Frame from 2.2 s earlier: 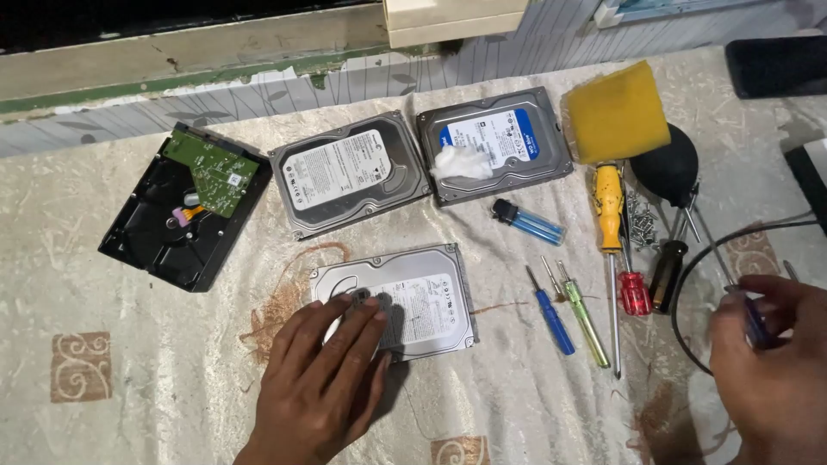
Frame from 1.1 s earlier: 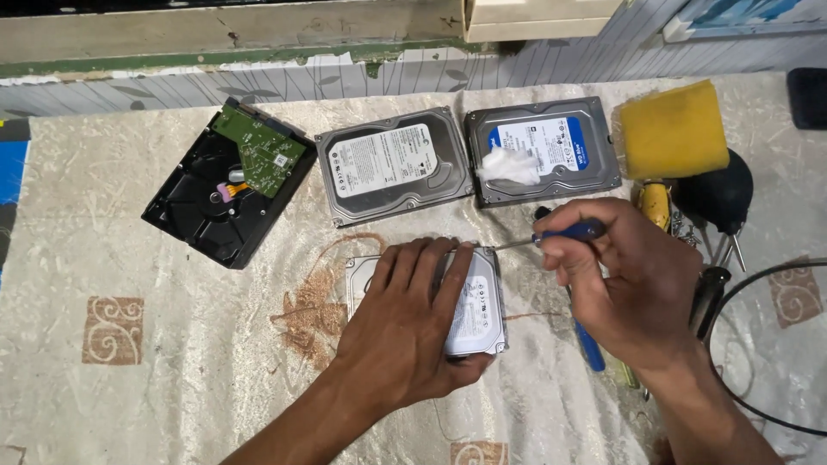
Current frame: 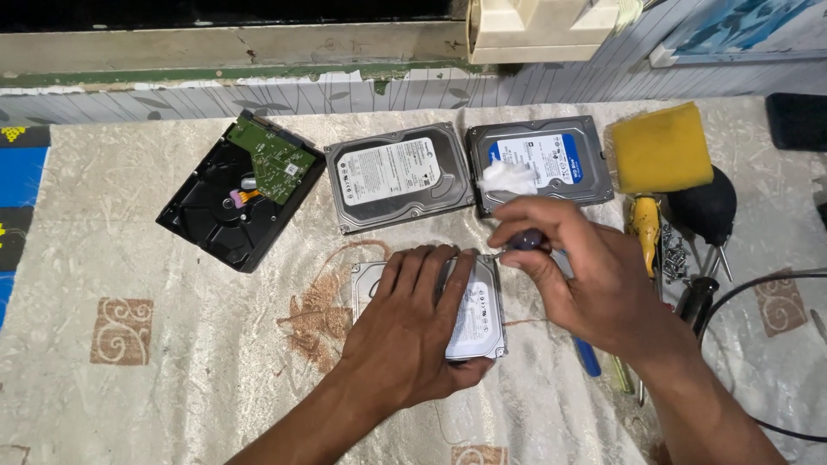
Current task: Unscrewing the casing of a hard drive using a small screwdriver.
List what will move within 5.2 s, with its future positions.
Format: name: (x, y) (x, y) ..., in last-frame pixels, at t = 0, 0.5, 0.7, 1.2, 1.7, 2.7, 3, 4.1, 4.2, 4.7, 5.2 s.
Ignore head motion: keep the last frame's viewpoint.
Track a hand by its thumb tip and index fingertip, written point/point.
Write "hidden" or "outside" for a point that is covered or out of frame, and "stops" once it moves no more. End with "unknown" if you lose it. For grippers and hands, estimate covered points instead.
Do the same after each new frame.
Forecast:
dark blue handled screwdriver: (519, 243) (511, 236) (501, 251) (526, 227) (530, 217) (515, 233) (516, 222) (514, 216) (520, 216) (525, 216) (516, 225)
blue lighter: (554, 234) (554, 234) (554, 234) (554, 234) (554, 234) (554, 234) (554, 234) (608, 234) (617, 238) hidden hidden
left hand: (489, 358)/(470, 253) (485, 352)/(465, 246) (485, 352)/(464, 249) (517, 261)/(522, 219) (512, 242)/(501, 239) (511, 260)/(515, 244) (509, 250)/(487, 247) (524, 254)/(494, 243) (529, 254)/(498, 247) (526, 244)/(498, 241) (519, 254)/(502, 261)
right hand: (505, 259)/(505, 210) (504, 241)/(499, 227) (521, 258)/(481, 251) (525, 226)/(527, 210) (496, 223)/(518, 189) (528, 235)/(510, 219) (494, 237)/(519, 201) (599, 250)/(619, 235) (607, 253)/(621, 227) (504, 252)/(561, 176) (522, 224)/(511, 198)

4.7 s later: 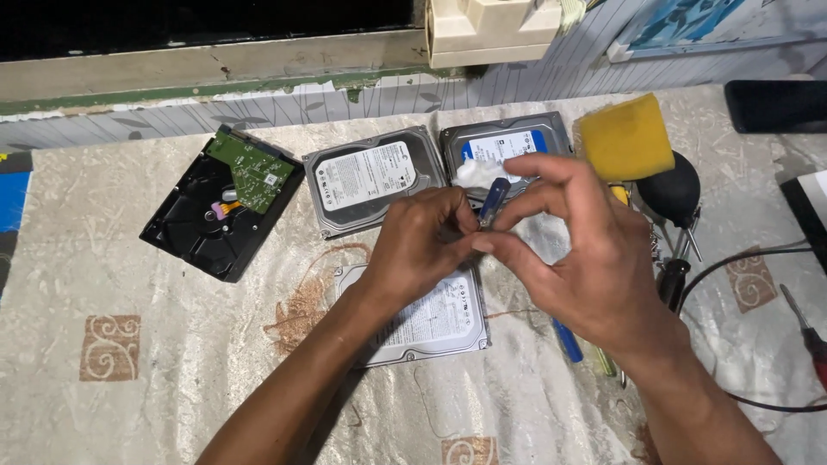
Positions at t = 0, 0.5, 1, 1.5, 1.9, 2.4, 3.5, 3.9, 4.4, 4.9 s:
dark blue handled screwdriver: (491, 209) (482, 219) (504, 217) (588, 240) (587, 244) (559, 281) (550, 263) (515, 320) (505, 324) (507, 316)
left hand: (497, 237)/(470, 236) (490, 247)/(475, 255) (466, 244)/(479, 229) (456, 262)/(451, 263) (460, 236)/(447, 246) (477, 248)/(476, 247) (454, 380)/(461, 253) (446, 358)/(454, 250) stops
right hand: (471, 244)/(516, 168) (486, 217)/(471, 192) (486, 217)/(503, 191) (570, 249)/(575, 259) (568, 240)/(576, 239) (557, 306)/(564, 303) (545, 265)/(559, 231) (513, 332)/(521, 302) (498, 334)/(500, 306) (499, 327)/(506, 296)

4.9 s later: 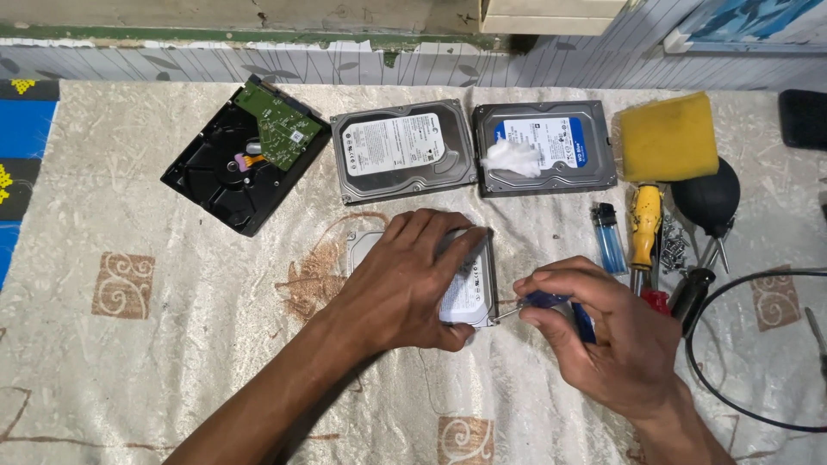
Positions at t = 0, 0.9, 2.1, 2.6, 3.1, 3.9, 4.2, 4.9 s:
dark blue handled screwdriver: (532, 302) (521, 322) (526, 325) (523, 324) (530, 325) (521, 325) (534, 324) (581, 306)
left hand: (461, 332)/(483, 230) (461, 335)/(482, 235) (509, 331)/(514, 319) (514, 346)/(525, 327) (528, 341)/(509, 319) (517, 334)/(500, 321) (517, 336)/(521, 330) (488, 333)/(508, 317)
right hand: (523, 312)/(534, 282) (509, 330)/(530, 308) (501, 363)/(511, 299) (544, 340)/(514, 306) (520, 333)/(539, 298) (495, 375)/(521, 323) (527, 338)/(533, 280) (581, 310)/(606, 288)

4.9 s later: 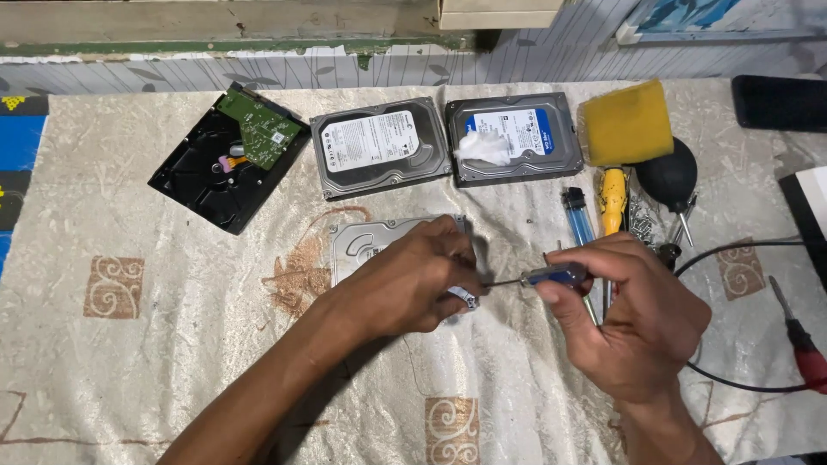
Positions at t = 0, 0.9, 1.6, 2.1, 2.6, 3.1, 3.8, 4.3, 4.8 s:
dark blue handled screwdriver: (540, 276) (682, 220) (614, 235) (474, 295) (435, 294) (434, 289) (434, 277) (398, 325) (384, 321)
left hand: (466, 317)/(483, 300) (550, 229)/(534, 237) (455, 235)/(463, 221) (385, 333)/(399, 229) stops
right hand: (539, 280)/(562, 259) (702, 215)/(728, 210) (638, 231)/(658, 222) (478, 302)/(493, 265) (442, 304)/(445, 270) (439, 301)/(441, 262) (440, 274)/(457, 240) (380, 352)/(395, 312) (379, 334)/(381, 314)

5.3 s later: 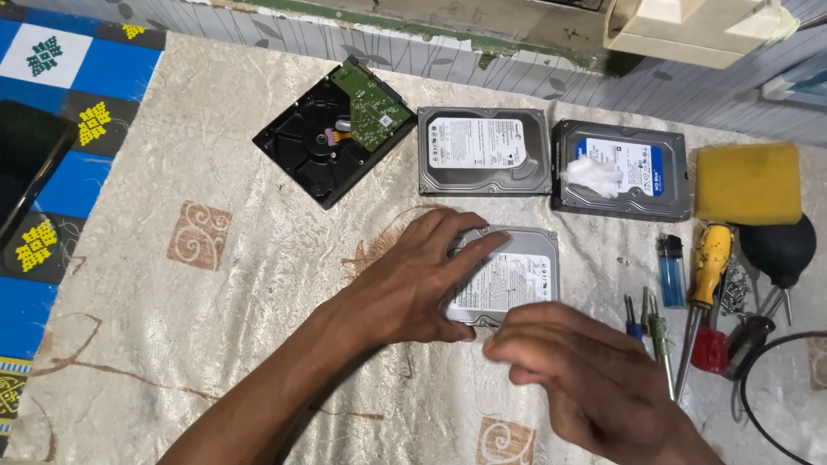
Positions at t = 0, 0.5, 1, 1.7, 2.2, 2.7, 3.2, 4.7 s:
dark blue handled screwdriver: (501, 338) (526, 338) (523, 329) (529, 322) (597, 313) (767, 282) (807, 268) (508, 321)
left hand: (465, 341)/(504, 236) (515, 338)/(513, 333) (505, 336)/(505, 329) (511, 338)/(502, 324) (476, 325)/(506, 298) (498, 340)/(479, 330) (644, 275)/(625, 265) (424, 351)/(462, 232)
right hand: (546, 363)/(494, 358) (499, 362)/(503, 296) (523, 346)/(505, 298) (501, 348)/(545, 277) (580, 309)/(609, 297) (783, 279)/(816, 265) (796, 246)/outside (496, 337)/(516, 291)

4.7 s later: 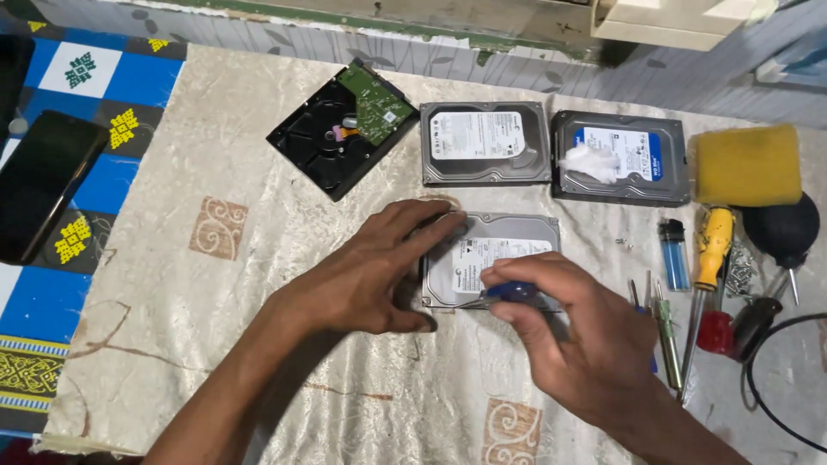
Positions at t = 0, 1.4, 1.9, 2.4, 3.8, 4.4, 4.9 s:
dark blue handled screwdriver: (501, 293) (424, 291) hidden hidden (417, 326) hidden hidden
light silver hard drive with white label: (492, 262) (463, 240) (480, 252) (487, 267) (483, 275) (476, 274) (476, 274)
left hand: (427, 333)/(460, 217) (435, 304)/(445, 285) (438, 309)/(442, 204) (454, 326)/(459, 224) (450, 339)/(459, 229) (442, 338)/(450, 328) (448, 326)/(422, 322)
right hand: (491, 309)/(508, 264) (416, 287)/(417, 275) (397, 344)/(392, 312) (428, 337)/(413, 316) (389, 357)/(400, 322) (496, 322)/(391, 323) (457, 333)/(399, 302)

